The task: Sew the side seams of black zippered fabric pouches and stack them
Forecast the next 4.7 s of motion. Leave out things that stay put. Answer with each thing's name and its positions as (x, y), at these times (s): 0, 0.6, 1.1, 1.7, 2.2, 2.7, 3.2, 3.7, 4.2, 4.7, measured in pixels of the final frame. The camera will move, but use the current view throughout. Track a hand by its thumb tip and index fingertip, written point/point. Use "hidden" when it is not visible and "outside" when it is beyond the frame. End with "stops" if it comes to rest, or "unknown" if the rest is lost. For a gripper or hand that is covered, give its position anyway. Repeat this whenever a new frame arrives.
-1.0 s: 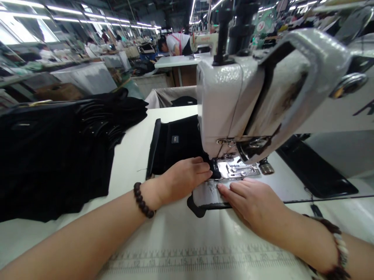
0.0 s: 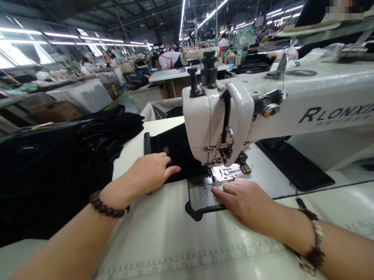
black zippered fabric pouch: (172, 153) (164, 256) (173, 261) (172, 224) (169, 192) (168, 176) (169, 180) (169, 179) (168, 181) (170, 183)
metal swing-away seam guide: (229, 172) (229, 172) (229, 172) (229, 172) (229, 172) (231, 175) (245, 188) hidden hidden hidden
left hand: (178, 169)/(170, 170) outside/(219, 261) outside/(239, 265) (224, 265)/(228, 236) (207, 212)/(215, 197) (203, 185)/(204, 188) (208, 198)/(211, 186) (203, 204)/(202, 202) (204, 205)/(208, 193) (216, 206)/(213, 191)
right hand: (219, 196)/(214, 193) outside/(228, 272) outside (254, 266)/(237, 263) (228, 212)/(224, 213) (226, 182)/(228, 180) (234, 198)/(252, 206) (228, 198)/(216, 188) (225, 201)/(219, 200) (233, 202)/(227, 204)

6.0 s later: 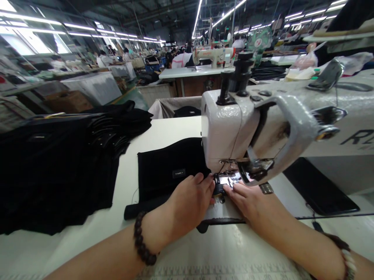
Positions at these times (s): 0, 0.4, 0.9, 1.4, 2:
black zippered fabric pouch: (174, 174) (173, 172) (174, 174) (153, 243) outside
left hand: (214, 198)/(214, 186) (213, 195)/(214, 183) (211, 195)/(213, 183) (153, 236)/(156, 246) unknown
right hand: (234, 192)/(223, 191) (240, 188)/(225, 187) (238, 195)/(226, 191) (234, 222)/(224, 196) (174, 259)/(194, 272)

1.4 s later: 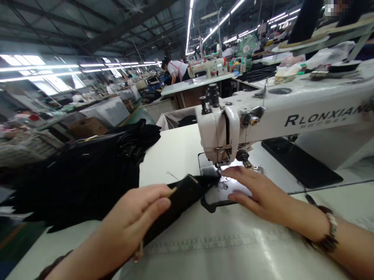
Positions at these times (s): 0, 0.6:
black zippered fabric pouch: (175, 204) (125, 237)
left hand: (175, 197)/(178, 209) (96, 197)/(111, 208)
right hand: (231, 193)/(222, 178) (189, 208)/(203, 220)

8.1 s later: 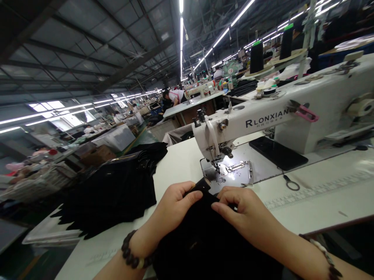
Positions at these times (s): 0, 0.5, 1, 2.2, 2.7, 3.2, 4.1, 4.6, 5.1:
black zippered fabric pouch: (205, 241) (198, 238) (200, 237) (188, 215) (206, 201) stops
left hand: (203, 191)/(200, 201) (197, 187)/(190, 199) (199, 186)/(192, 198) (193, 181)/(193, 187) (212, 165)/(215, 161) (212, 164)/(216, 162) unknown
right hand: (214, 203)/(227, 217) (221, 220)/(229, 219) (221, 216)/(220, 204) (206, 201)/(209, 205) (225, 182)/(224, 186) (226, 183)/(226, 187) (228, 187)/(222, 188) (229, 186)/(222, 186) (230, 188)/(223, 189)

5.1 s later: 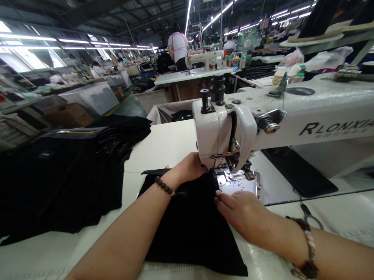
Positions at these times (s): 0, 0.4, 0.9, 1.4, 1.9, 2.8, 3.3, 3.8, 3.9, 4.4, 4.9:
black zippered fabric pouch: (190, 222) (186, 218) (182, 213) (181, 202) (175, 203) (183, 207) (183, 208) (180, 207) (176, 205) (178, 202) (180, 203)
metal swing-away seam guide: (257, 182) (257, 182) (257, 182) (257, 182) (256, 191) (238, 177) stops
left hand: (208, 167)/(214, 163) (206, 180)/(211, 174) (206, 192)/(216, 188) (208, 184)/(214, 181) (219, 268)/(217, 203) (185, 172)/(186, 174) (194, 181)/(193, 194) (207, 201)/(211, 204) (215, 229)/(220, 202) (199, 237)/(220, 220) (202, 228)/(220, 214)
right hand: (227, 208)/(216, 205) (226, 206)/(217, 202) (227, 202)/(217, 200) (224, 193)/(213, 189) (264, 205)/(258, 201) (237, 229)/(228, 221) (236, 232)/(223, 211) outside/(220, 252) outside/(223, 256) outside/(242, 264) outside/(254, 264)

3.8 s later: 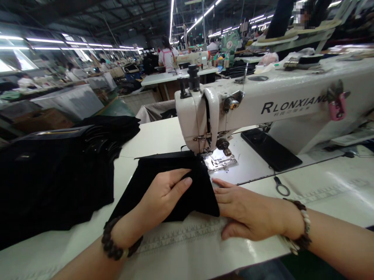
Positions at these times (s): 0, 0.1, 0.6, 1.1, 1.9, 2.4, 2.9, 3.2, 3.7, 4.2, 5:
black zippered fabric pouch: (169, 189) (166, 188) (170, 188) (170, 186) (171, 187) (170, 188) (170, 187) (169, 189) (168, 188) (167, 180) (165, 157)
left hand: (193, 179)/(198, 183) (202, 202)/(206, 181) (190, 216)/(208, 199) (191, 206)/(207, 192) (184, 191)/(198, 180) (206, 215)/(217, 202) (205, 216)/(216, 208) (207, 222)/(217, 212) (207, 224)/(216, 215) (202, 212)/(211, 207) (195, 174)/(202, 172)
right hand: (222, 242)/(207, 222) (223, 242)/(210, 225) (228, 243)/(227, 231) (235, 244)/(236, 226) (228, 216)/(216, 209) (231, 228)/(234, 233) (230, 232)/(232, 231) (233, 239)/(235, 235) (231, 234)/(221, 225) (224, 222)/(218, 213) (211, 185)/(208, 176)

